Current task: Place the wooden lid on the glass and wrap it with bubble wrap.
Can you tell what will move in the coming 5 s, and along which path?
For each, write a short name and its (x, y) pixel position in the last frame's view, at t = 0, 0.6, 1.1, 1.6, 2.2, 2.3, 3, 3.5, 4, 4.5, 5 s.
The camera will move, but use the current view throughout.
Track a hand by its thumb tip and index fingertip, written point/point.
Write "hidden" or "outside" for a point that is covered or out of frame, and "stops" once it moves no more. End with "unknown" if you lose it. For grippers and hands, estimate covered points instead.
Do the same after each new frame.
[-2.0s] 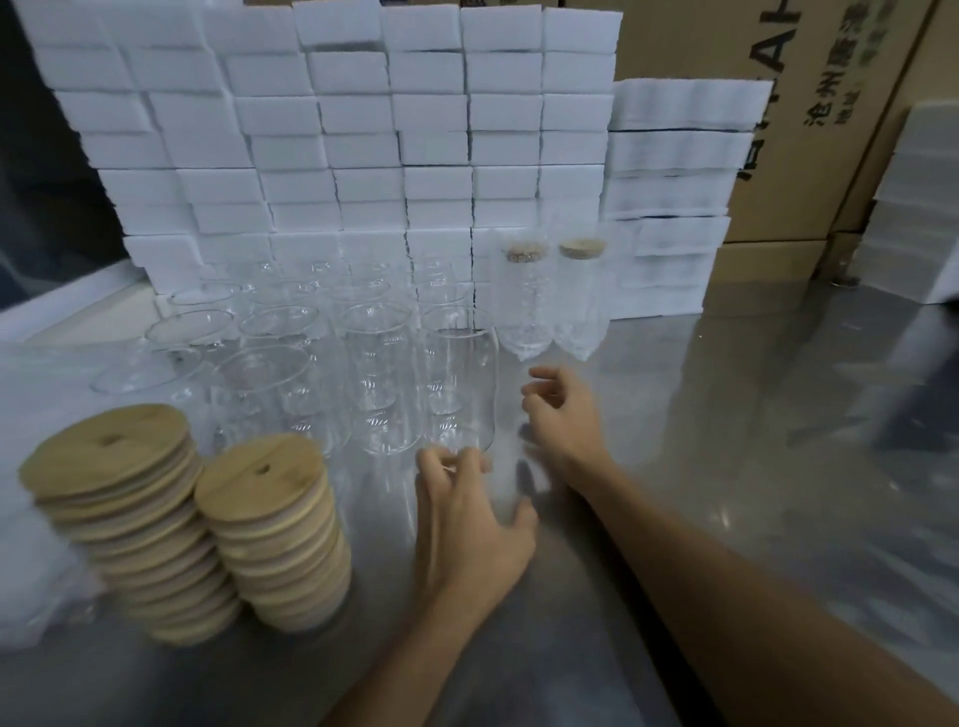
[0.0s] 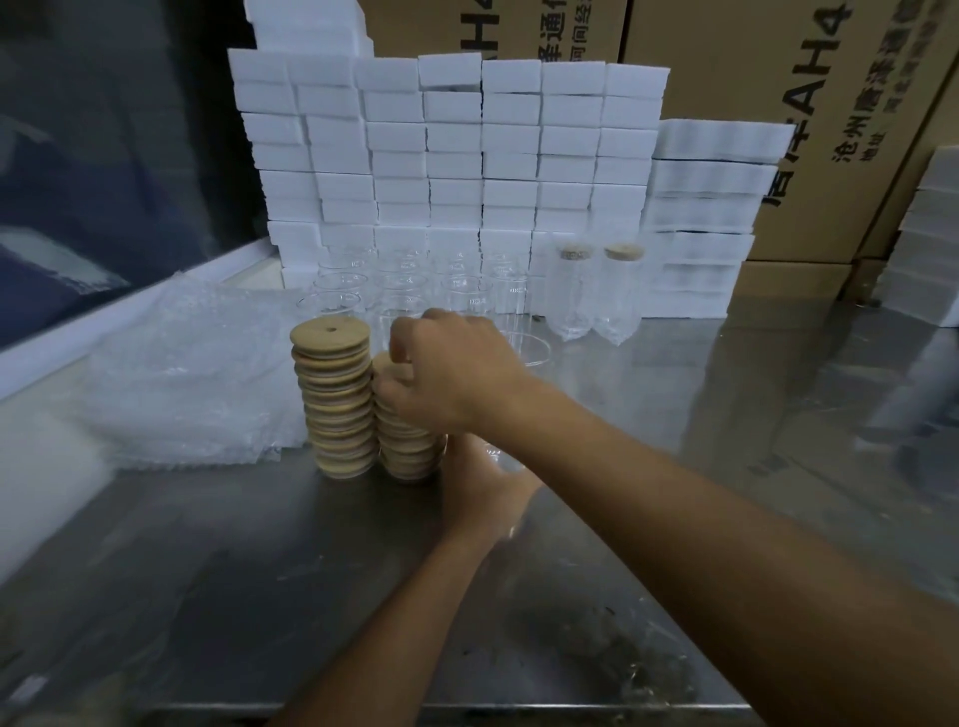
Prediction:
clear glass cup: hidden (514, 415) (529, 405) (532, 412) (546, 410) (547, 406) (560, 409) (557, 413) (556, 389) (547, 335) (575, 362)
round wooden lid: (393, 366) (442, 313) (535, 332) (532, 332) (563, 335) (564, 332) (591, 347) (573, 342) (574, 332) (567, 309) (578, 324)
bubble wrap bag: hidden hidden hidden hidden hidden hidden hidden hidden hidden (232, 377) (279, 245)
right hand: (377, 371)/(396, 352) (423, 330)/(448, 305) (518, 331)/(509, 327) (527, 336)/(503, 324) (544, 345)/(537, 330) (542, 340)/(537, 325) (545, 339)/(558, 324) (524, 357)/(576, 306) (523, 364)/(571, 317) (523, 343)/(559, 310) (537, 429)/(578, 376)

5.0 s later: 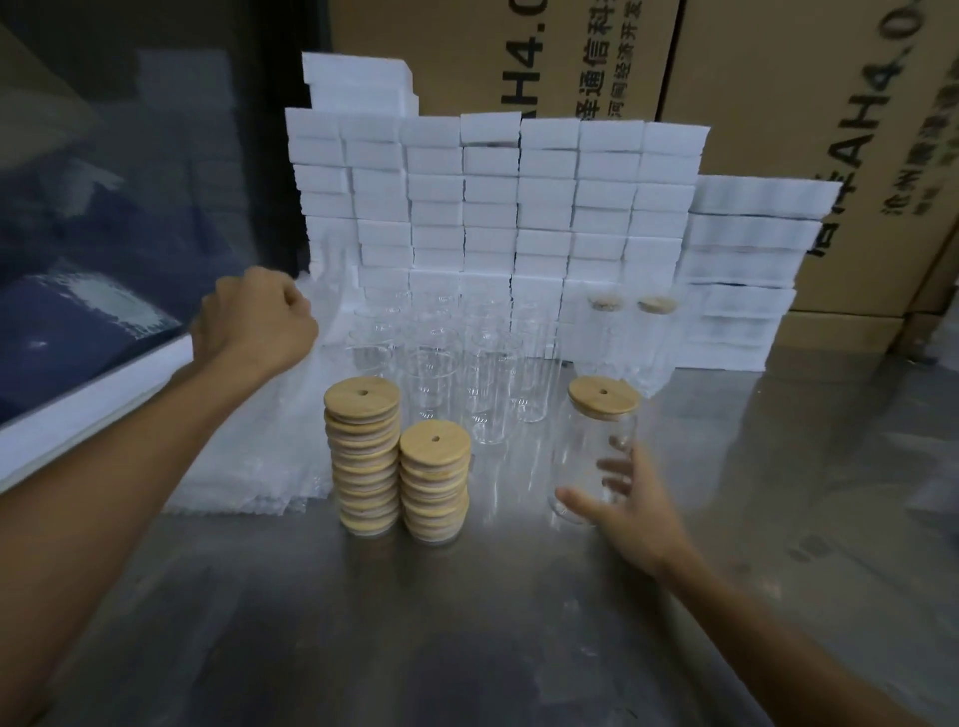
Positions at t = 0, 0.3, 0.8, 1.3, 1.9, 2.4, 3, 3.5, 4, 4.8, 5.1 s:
clear glass cup: (592, 457) (592, 457) (592, 457) (592, 457) (592, 457) (604, 463) (705, 382) (684, 402) (656, 413) (594, 449) (587, 453)
round wooden lid: (602, 394) (602, 394) (602, 394) (602, 394) (602, 394) (607, 393) (756, 311) (752, 356) (690, 348) (607, 416) (594, 415)
bubble wrap bag: (319, 307) (460, 303) (541, 553) (526, 583) (560, 505) (531, 436) (571, 417) (583, 452) (593, 444) (566, 470) (565, 471)
left hand: (293, 302)/(299, 311) (446, 296)/(451, 304) (583, 504)/(573, 490) (556, 470)/(557, 491) (526, 433)/(545, 430) (516, 376)/(500, 336) (545, 443)/(567, 392) (600, 493)/(613, 422) (585, 486)/(571, 399) (584, 481)/(574, 402) (599, 462)/(580, 372)
right hand: (561, 497)/(606, 440) (616, 491)/(642, 463) (596, 456)/(590, 479) (567, 477)/(572, 482) (621, 446)/(620, 490) (570, 464)/(634, 408) (653, 369)/(678, 366) (670, 356)/(629, 393) (588, 436)/(632, 385) (595, 437)/(582, 431) (583, 437)/(602, 441)

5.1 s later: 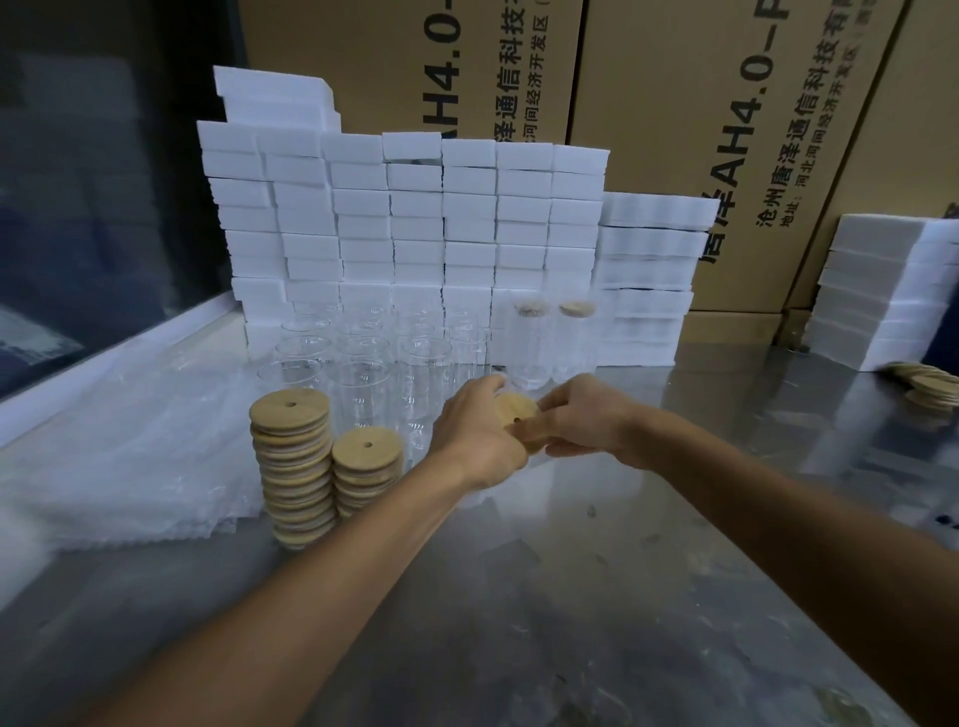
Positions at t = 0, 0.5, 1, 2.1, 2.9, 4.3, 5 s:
clear glass cup: (503, 442) (494, 450) (525, 440) (548, 458) (631, 374) (609, 350) (609, 350)
round wooden lid: (517, 411) (516, 440) (552, 408) (558, 391) (645, 338) (613, 313) (613, 313)
bubble wrap bag: (493, 465) (494, 447) (517, 448) (538, 468) (636, 368) (610, 344) (610, 344)
left hand: (523, 453)/(503, 372) (519, 416)/(491, 343) (539, 390)/(527, 368) (495, 430)/(487, 450) (562, 485)/(550, 453) (566, 487)/(551, 459) (463, 465)/(440, 426)
right hand: (507, 431)/(526, 434) (582, 396)/(585, 374) (490, 446)/(538, 408) (536, 497)/(511, 479) (597, 385)/(647, 374) (579, 385)/(603, 377) (464, 433)/(472, 417)

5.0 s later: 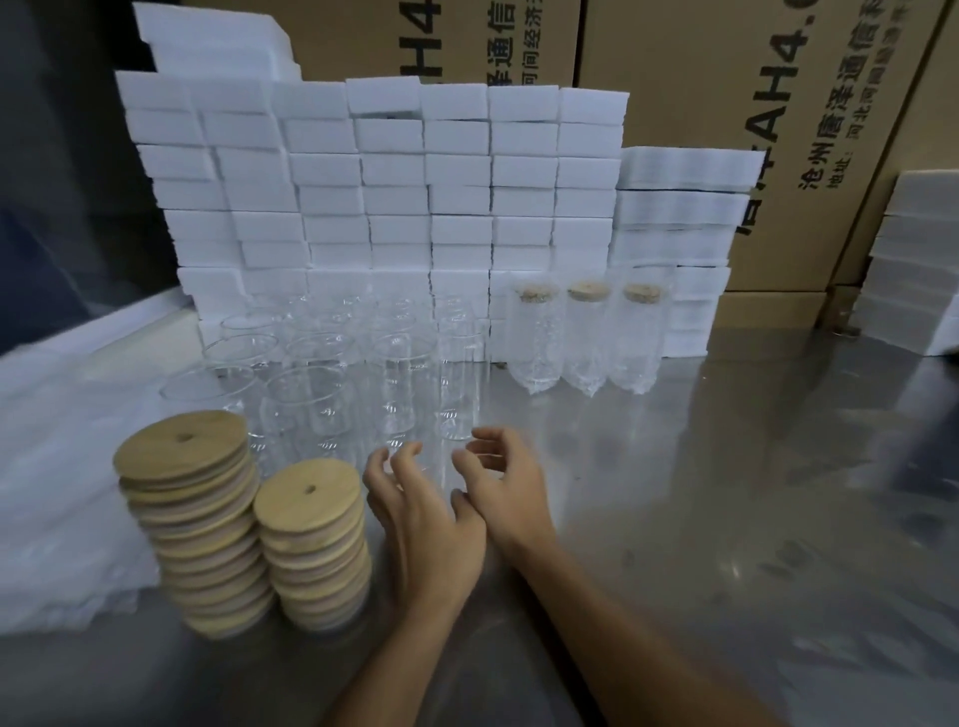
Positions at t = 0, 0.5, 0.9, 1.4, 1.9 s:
clear glass cup: (402, 399) (408, 401) (446, 414) (460, 440) (467, 468)
left hand: (456, 498)/(423, 448) (427, 478)/(390, 429) (446, 479)/(392, 425) (504, 491)/(427, 435) (525, 535)/(443, 453)
right hand: (456, 454)/(467, 432) (437, 409)/(436, 404) (471, 410)/(453, 421) (510, 424)/(485, 450) (509, 448)/(488, 467)

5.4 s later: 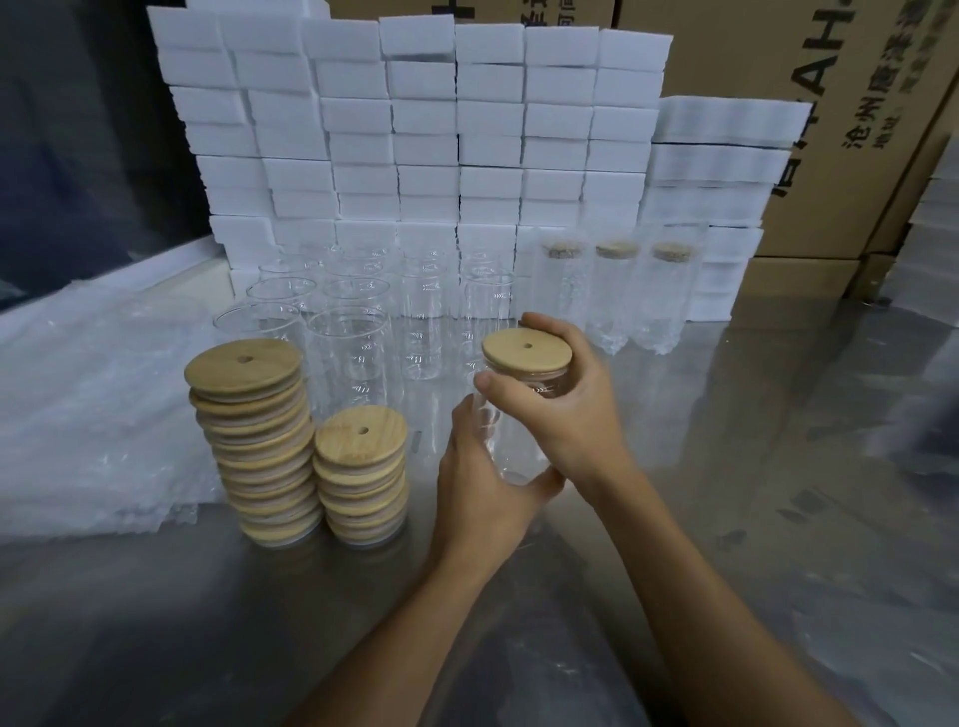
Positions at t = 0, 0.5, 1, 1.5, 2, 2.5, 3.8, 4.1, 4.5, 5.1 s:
clear glass cup: (520, 420) (524, 409) (510, 416) (510, 416) (510, 416) (510, 416) (510, 416) (511, 417) (611, 405) (664, 405)
round wooden lid: (526, 351) (529, 346) (517, 335) (517, 335) (517, 335) (517, 335) (517, 335) (535, 334) (673, 335) (762, 358)
bubble wrap bag: hidden hidden hidden hidden (139, 375) (338, 139) (499, 447) (495, 308) (516, 309) (524, 440)
right hand: (478, 387)/(517, 325) (479, 441)/(528, 380) (513, 472)/(540, 429) (532, 476)/(543, 452) (536, 473)/(545, 453) (549, 443)/(551, 448) (617, 419)/(593, 406) (474, 450)/(546, 377) (557, 422)/(595, 397) (712, 383)/(592, 385)

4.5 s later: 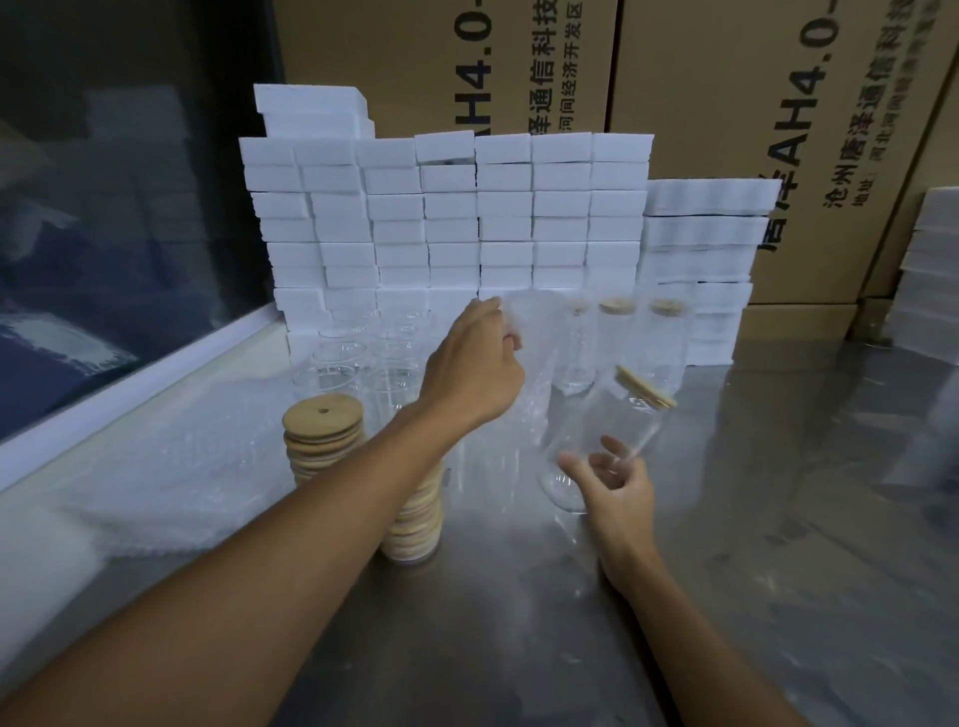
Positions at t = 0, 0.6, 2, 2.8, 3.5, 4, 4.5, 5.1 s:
clear glass cup: (604, 442) (628, 440) (556, 446) (537, 458) (553, 462) (566, 465) (544, 461) (587, 485)
round wooden lid: (644, 387) (680, 407) (599, 419) (562, 451) (581, 451) (596, 452) (527, 381) (616, 423)
bubble wrap bag: (524, 367) (536, 473) (499, 444) (488, 440) (523, 430) (576, 459) (546, 457) (589, 493)
left hand: (498, 336)/(516, 343) (539, 438)/(532, 424) (520, 492)/(505, 416) (519, 478)/(532, 394) (571, 456)/(598, 436) (610, 523)/(580, 407) (568, 421)/(533, 397) (617, 511)/(588, 437)
right hand: (562, 458)/(596, 437) (667, 424)/(584, 426) (538, 458)/(538, 446) (544, 475)/(548, 438) (576, 451)/(588, 475) (641, 440)/(628, 454) (577, 426)/(549, 449) (627, 430)/(602, 439)

